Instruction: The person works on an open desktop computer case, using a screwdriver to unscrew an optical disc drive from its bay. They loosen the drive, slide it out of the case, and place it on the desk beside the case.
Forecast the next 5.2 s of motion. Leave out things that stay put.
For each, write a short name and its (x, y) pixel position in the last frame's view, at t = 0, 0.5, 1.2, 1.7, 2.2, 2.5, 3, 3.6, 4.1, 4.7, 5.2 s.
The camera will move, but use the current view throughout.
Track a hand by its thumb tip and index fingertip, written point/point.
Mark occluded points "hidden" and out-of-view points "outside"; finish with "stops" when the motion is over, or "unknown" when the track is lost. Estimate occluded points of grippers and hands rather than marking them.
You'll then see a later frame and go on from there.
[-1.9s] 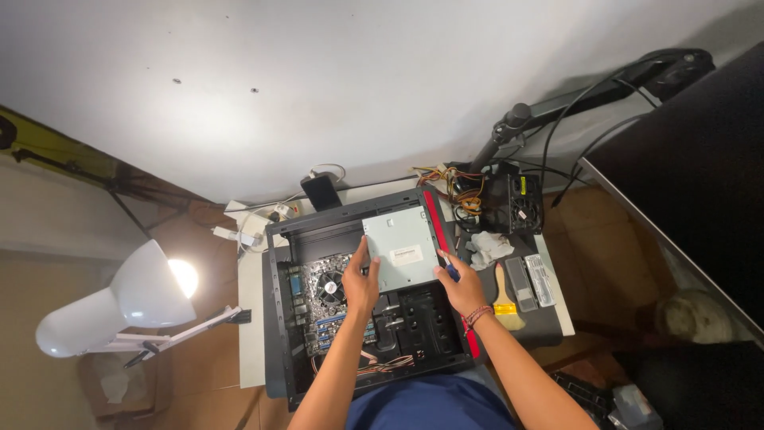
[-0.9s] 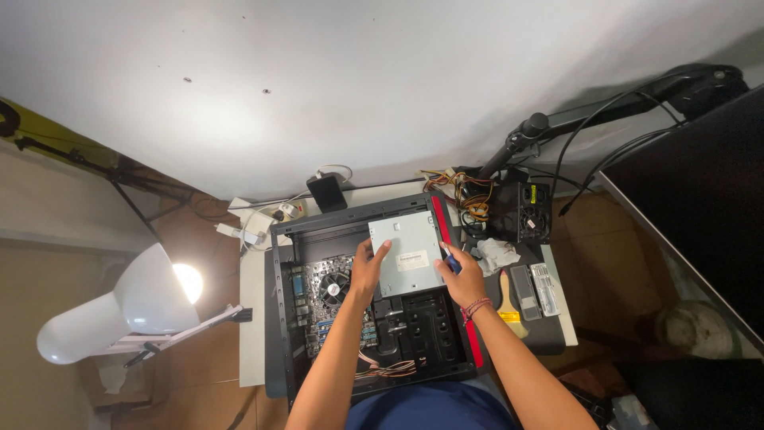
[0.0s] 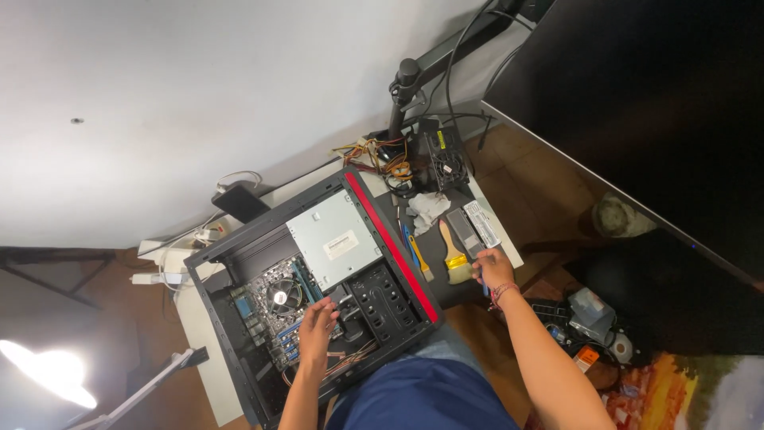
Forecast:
small blue screwdriver: (485, 284) hidden hidden hidden (451, 232) (427, 252) (354, 316) (406, 276) (411, 253) (389, 231) (367, 238)
left hand: (327, 307)/(329, 300) (329, 300)/(331, 297) (324, 301)/(325, 300) (318, 300)/(321, 296) (302, 299)/(303, 293) (314, 293)/(310, 284) (348, 325)/(339, 309) (337, 261)/(308, 226) (360, 249)/(324, 202) (363, 257)/(318, 195) (334, 238)/(303, 196)
right hand: (480, 258)/(479, 256) (471, 230)/(467, 223) (471, 224)/(466, 224) (468, 223)/(462, 217) (437, 232)/(442, 225) (403, 252)/(406, 248) (356, 308)/(357, 305) (384, 278)/(386, 276) (394, 255)/(391, 250) (373, 232)/(376, 231) (353, 239)/(356, 236)

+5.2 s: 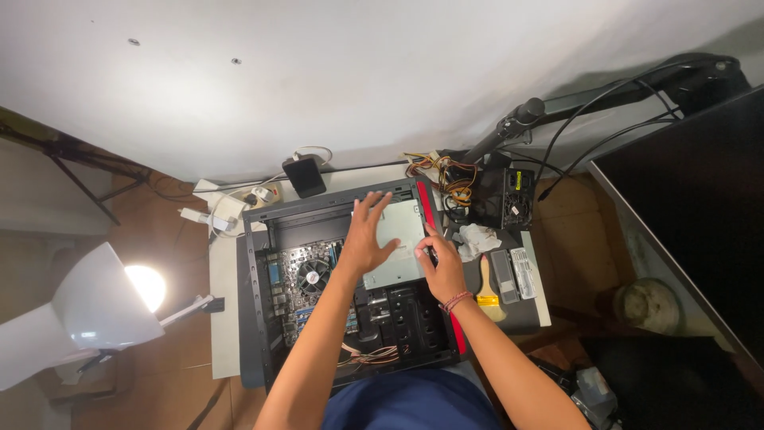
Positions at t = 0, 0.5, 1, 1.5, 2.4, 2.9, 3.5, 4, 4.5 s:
small blue screwdriver: (431, 254) (432, 242) (436, 243) (478, 255) (445, 264) (442, 264) (444, 262) (446, 266) (450, 266)
left hand: (399, 243)/(389, 194) (361, 239)/(357, 233) (361, 239)/(359, 244) (358, 236)/(359, 245) (414, 279)/(421, 250) (416, 281)/(419, 254) (415, 279)/(421, 259) (424, 264)/(423, 258) (423, 263)/(424, 258)
right hand: (417, 251)/(421, 248) (417, 240)/(423, 239) (420, 241)/(425, 242) (462, 248)/(463, 245) (429, 259)/(432, 253) (426, 262)/(429, 257) (425, 259)/(431, 256) (434, 263)/(430, 255) (441, 273)/(442, 257)

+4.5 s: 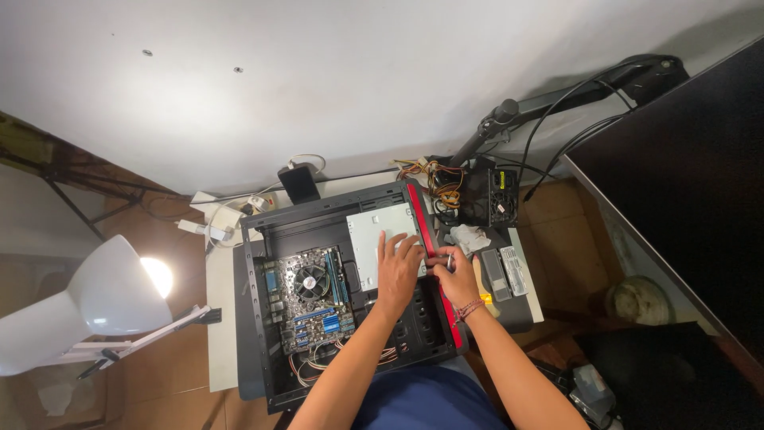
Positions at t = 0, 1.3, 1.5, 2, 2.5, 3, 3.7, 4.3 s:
small blue screwdriver: (445, 260) (438, 264) (437, 263) (435, 256) (444, 256) (448, 256) (438, 246) (439, 247)
left hand: (420, 256)/(420, 251) (417, 256)/(418, 253) (417, 253)/(418, 249) (417, 256)/(417, 243) (422, 269)/(409, 233) (418, 281)/(409, 229) stops
right hand: (436, 268)/(436, 252) (427, 267)/(426, 256) (426, 262)/(426, 255) (421, 253)/(424, 254) (428, 253)/(429, 253) (433, 252)/(434, 253) (420, 248)/(426, 250) (420, 249)/(428, 252)

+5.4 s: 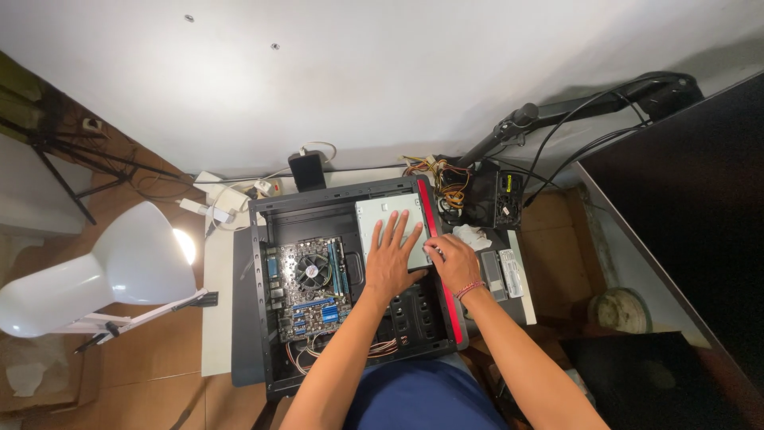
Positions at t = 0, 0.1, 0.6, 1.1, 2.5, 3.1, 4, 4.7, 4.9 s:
small blue screwdriver: (438, 252) (439, 251) (441, 245) (440, 246) (446, 248) (447, 248) (439, 237) (452, 244) (452, 243)
left hand: (424, 274)/(420, 222) (424, 274)/(420, 222) (424, 275)/(420, 222) (424, 274)/(421, 222) (425, 275)/(419, 224) (415, 253)/(414, 228) (389, 239)/(352, 215) stops
right hand: (426, 248)/(428, 244) (428, 247)/(428, 243) (429, 243)/(431, 241) (428, 243)/(431, 240) (431, 244)/(431, 243) (439, 241)/(436, 241) (428, 231)/(425, 232) (434, 239)/(435, 241) (436, 237)/(436, 240)

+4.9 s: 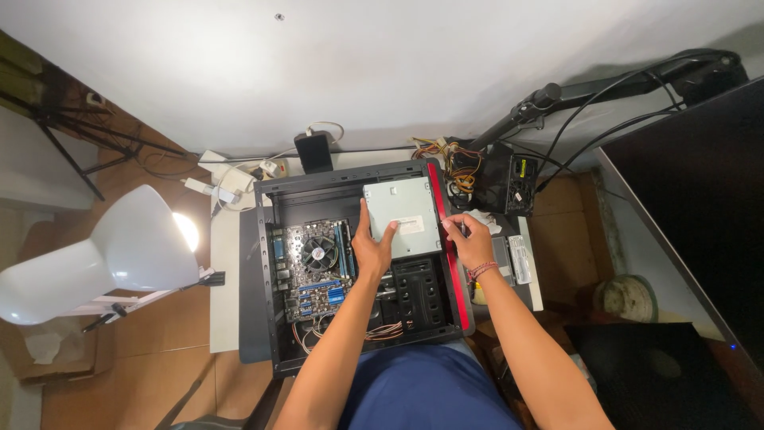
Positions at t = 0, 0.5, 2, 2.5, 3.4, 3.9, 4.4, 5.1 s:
small blue screwdriver: (462, 228) (462, 226) (446, 185) (447, 184) (447, 185) (457, 186) (451, 186) (446, 183)
right hand: (445, 222)/(445, 225) (444, 220)/(445, 222) (428, 184)/(434, 185) (430, 183)/(433, 185) (428, 182)/(435, 188) (453, 190)/(450, 167) (442, 185)/(440, 179) (440, 186)/(438, 182)

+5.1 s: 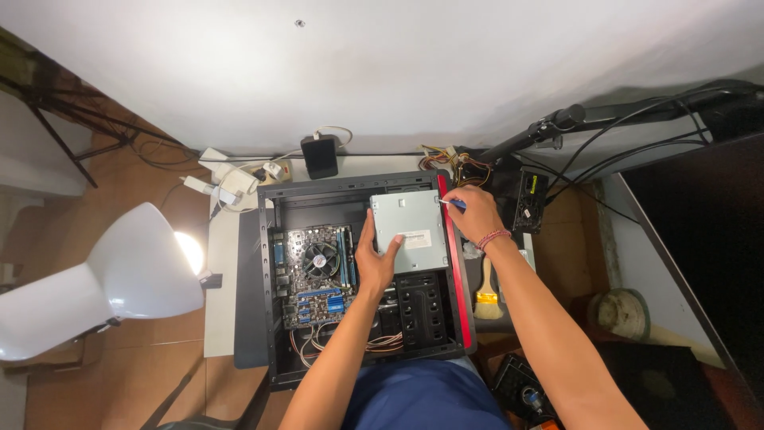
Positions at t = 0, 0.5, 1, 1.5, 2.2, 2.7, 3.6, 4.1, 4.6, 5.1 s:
small blue screwdriver: (455, 203) (440, 171) (435, 173) hidden hidden hidden hidden hidden hidden hidden
right hand: (448, 205)/(447, 200) (439, 192)/(444, 190) (442, 189)/(440, 185) (438, 196)/(445, 192) (445, 196)/(444, 192) (438, 202)/(457, 205) (439, 205)/(452, 202) (438, 199)/(453, 201) (444, 196)/(446, 195) (438, 202)/(452, 202)

